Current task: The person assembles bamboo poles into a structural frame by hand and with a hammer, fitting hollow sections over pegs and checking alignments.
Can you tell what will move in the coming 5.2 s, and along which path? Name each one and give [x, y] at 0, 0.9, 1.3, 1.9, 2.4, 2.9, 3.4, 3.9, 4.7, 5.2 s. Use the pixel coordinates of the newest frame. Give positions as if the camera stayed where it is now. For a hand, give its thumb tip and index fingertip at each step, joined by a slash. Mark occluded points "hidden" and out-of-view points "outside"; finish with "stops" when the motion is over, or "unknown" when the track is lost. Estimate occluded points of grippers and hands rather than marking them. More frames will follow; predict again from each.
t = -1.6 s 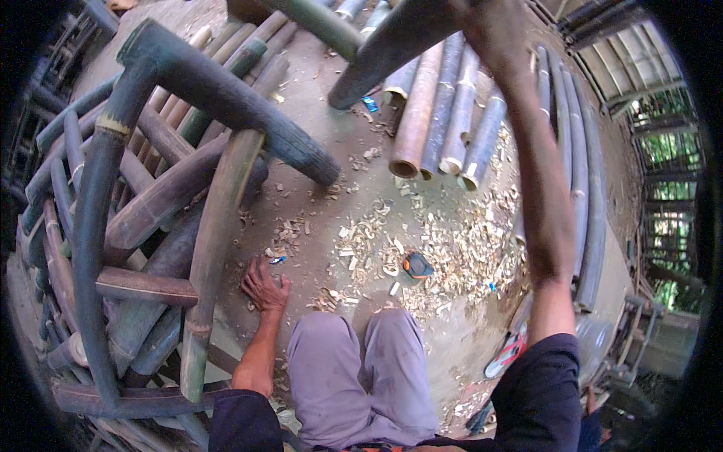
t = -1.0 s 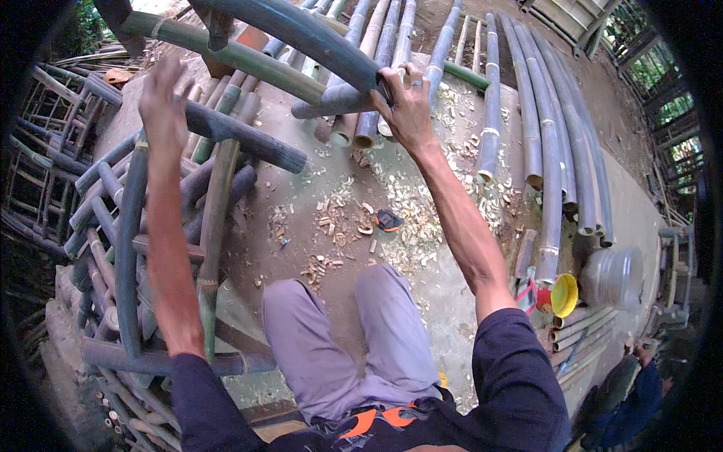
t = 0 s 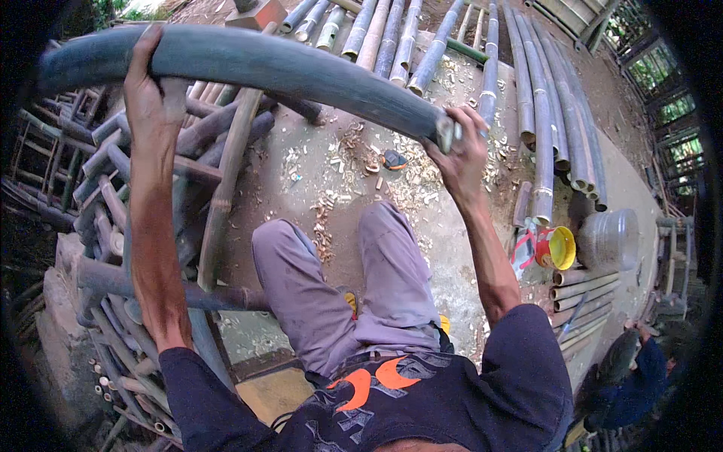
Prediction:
bamboo frame with green rail and short center strut: [260, 70] [466, 234] [464, 246] [422, 191] [478, 222] [430, 268] [418, 263] [410, 261] [422, 269] [411, 265]
white flip-flop with red strap: [523, 249] [523, 249] [523, 249] [523, 249] [523, 249] [523, 249] [523, 249] [523, 249] [554, 283] [560, 356]
left hand: [157, 37]/[162, 28] [443, 185]/[460, 161] [437, 182]/[451, 160] [280, 160]/[291, 156] [297, 163]/[318, 168] [292, 228]/[295, 232] [284, 227]/[279, 227] [346, 260]/[345, 249] [423, 290]/[421, 289] [416, 275]/[413, 277]
right hand: [426, 144]/[451, 110] [578, 368]/[612, 350] [590, 333]/[629, 328] [539, 317]/[553, 310] [572, 311]/[567, 311] [522, 317]/[525, 318] [507, 298]/[516, 303] [526, 270]/[527, 269] [549, 304]/[555, 304] [553, 372]/[556, 376]

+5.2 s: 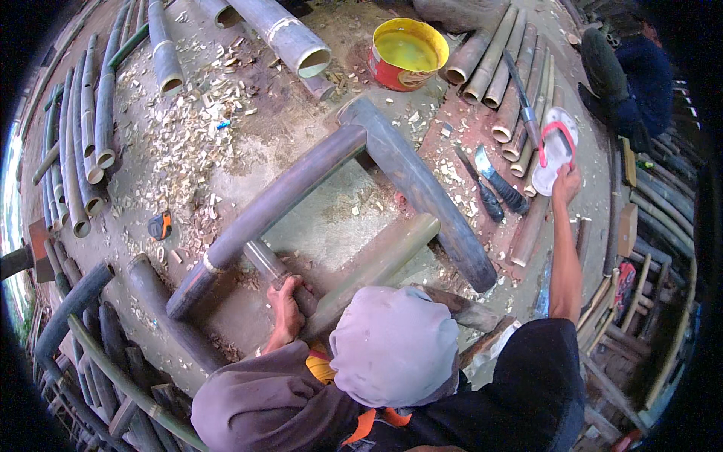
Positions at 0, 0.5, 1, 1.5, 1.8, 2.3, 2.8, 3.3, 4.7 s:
bamboo frame with green rail and short center strut: [280, 277] [271, 280] [271, 282] [272, 282] [271, 281] [252, 292] [273, 279] [264, 284] [259, 263]
white flip-flop with red strap: [555, 150] [542, 178] stops
broad knife with dark wrapped handle: [500, 181] [489, 172] [501, 155] [354, 168] [364, 178] [466, 127] [463, 134] [459, 145] hidden
long dark bamboo pole with white lines: [277, 25] [277, 25] [277, 25] [277, 25] [277, 25] [277, 25] [277, 25] [244, 5] [206, 6]
left hand: [297, 279]/[298, 282] [279, 268]/[274, 265] [278, 273]/[276, 270] [279, 272]/[277, 270] [280, 275]/[277, 272] [193, 299]/[179, 295] [195, 330]/[180, 338] [197, 326]/[184, 335] [220, 293]/[201, 308]
right hand: [562, 165]/[569, 164] [493, 183]/[496, 161] [496, 170]/[504, 151] [353, 140]/[344, 147] [366, 158]/[361, 151] [473, 148]/[474, 125] [434, 104]/[442, 86] [297, 61]/[313, 59] [321, 91]/[329, 38]

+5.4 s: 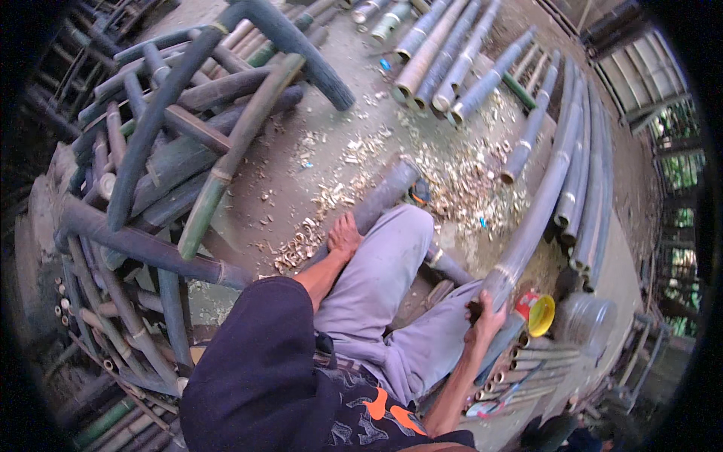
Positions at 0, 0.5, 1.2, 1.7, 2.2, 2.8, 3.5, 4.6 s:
long dark bamboo pole with white lines: [548, 192] [520, 180] [436, 179] [330, 163] [338, 158] [518, 174] [549, 280] [485, 205]
left hand: [361, 232]/[348, 215] [413, 203]/[398, 188] [207, 294]/[263, 234] [369, 191]/[371, 159] [410, 196]/[410, 168] unknown
right hand: [485, 291]/[495, 289] [456, 256]/[442, 259] [434, 192]/[424, 152] [352, 174]/[342, 128] [381, 173]/[371, 120] [502, 179]/[545, 139] [553, 252]/[587, 233] outside

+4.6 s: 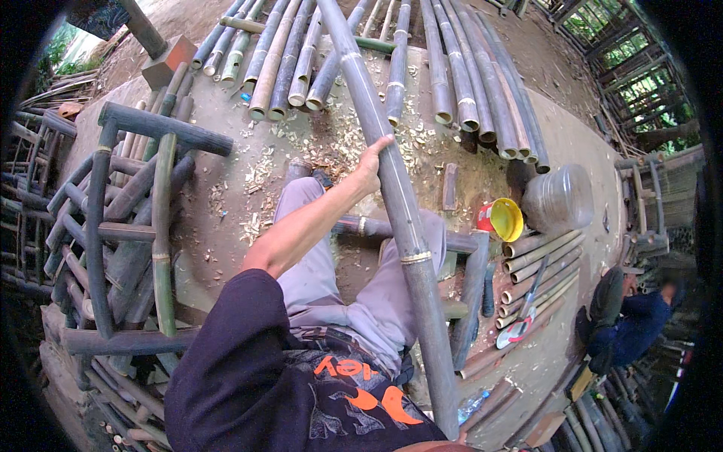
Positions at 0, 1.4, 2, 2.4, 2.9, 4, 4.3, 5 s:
long dark bamboo pole with white lines: [386, 158] [331, 75] [335, 75] [339, 70] [347, 70] [367, 85] stops
pale bamboo pole with cut holes: [306, 54] [306, 54] [306, 54] [306, 54] [306, 54] [306, 54] [329, 43] [393, 83]
long bamboo frame with green crosspiece and thin slats: [375, 45] [375, 45] [375, 45] [375, 45] [390, 45] [416, 50] stops
left hand: [392, 136]/[394, 146] [317, 141]/[316, 149] [311, 140]/[314, 148] [308, 145]/[313, 152] [301, 155]/[304, 164] [304, 120]/[296, 101] [323, 108]/[311, 81] [419, 205]/[416, 210]
right hand: [440, 435]/[463, 423] [399, 272]/[405, 254] [391, 256]/[397, 239] [384, 178]/[387, 160] [409, 132]/[401, 123] [436, 185]/[435, 173] [429, 182]/[428, 171] [424, 157]/[425, 149]

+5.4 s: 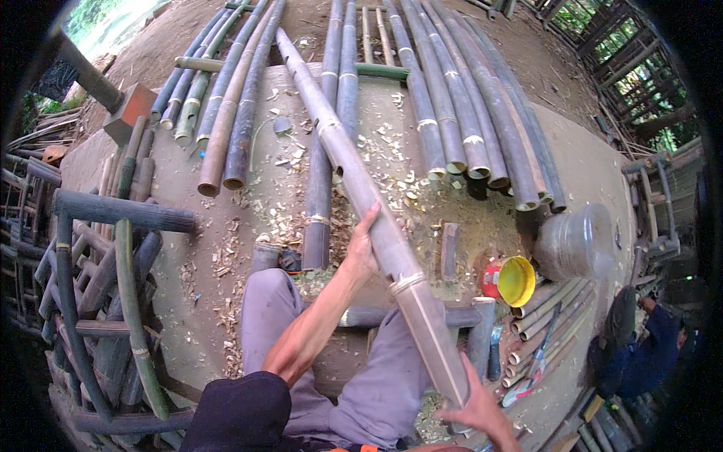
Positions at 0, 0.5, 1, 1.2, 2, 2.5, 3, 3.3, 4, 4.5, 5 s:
pale bamboo pole with cut holes: [359, 186] [420, 204] [445, 195] [460, 167] [441, 96] stops
tan-brown bamboo pole: [229, 102] [229, 102] [229, 102] [229, 102] [229, 102] [246, 107] [253, 129] [274, 192] [329, 274] [416, 241] [438, 201]
left hand: [371, 207]/[391, 214] [438, 281]/[441, 285] [452, 265]/[446, 253] [402, 248]/[401, 229] [255, 181]/[237, 163] [254, 178]/[236, 161] [248, 228]/[275, 235] [329, 394]/[337, 388] [352, 291]/[369, 295] [425, 256]/[428, 262] [435, 232]/[429, 226]
right hand: [440, 411]/[466, 357] [410, 449]/[445, 422] [425, 408]/[459, 376] [456, 314]/[489, 285] [403, 296]/[408, 280] [394, 296]/[397, 282] [364, 294]/[368, 277] [319, 327]/[324, 284] outside/[428, 438] [396, 449]/[428, 425] [411, 388]/[440, 368]

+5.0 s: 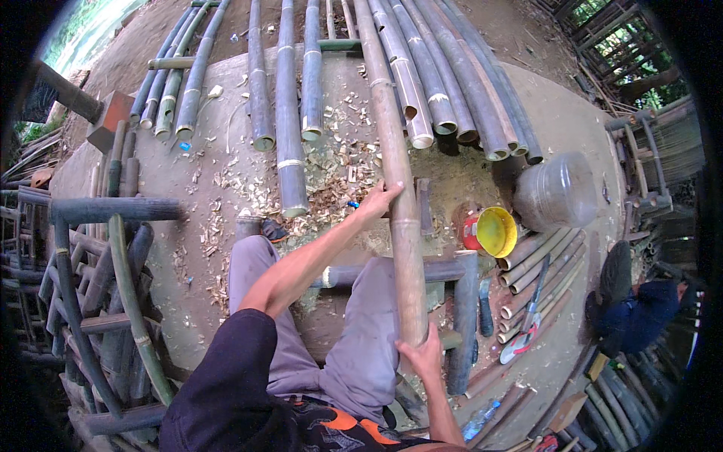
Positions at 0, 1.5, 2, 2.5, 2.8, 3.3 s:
tan-brown bamboo pole: [394, 153] [370, 67] [374, 76] stops
dark blue-gray bamboo pole: [258, 75] [246, 74] [195, 100] [201, 98] stops
left hand: [400, 184]/[395, 181] [265, 133]/[243, 125] [183, 174]/[195, 171] [303, 217]/[298, 210] [248, 226]/[243, 213] [304, 278]/[308, 267]
right hand: [396, 343]/[424, 320] [385, 129]/[417, 128] [376, 206]/[395, 191] [392, 260]/[400, 246] [445, 344]/[456, 335] [398, 400]/[410, 396]

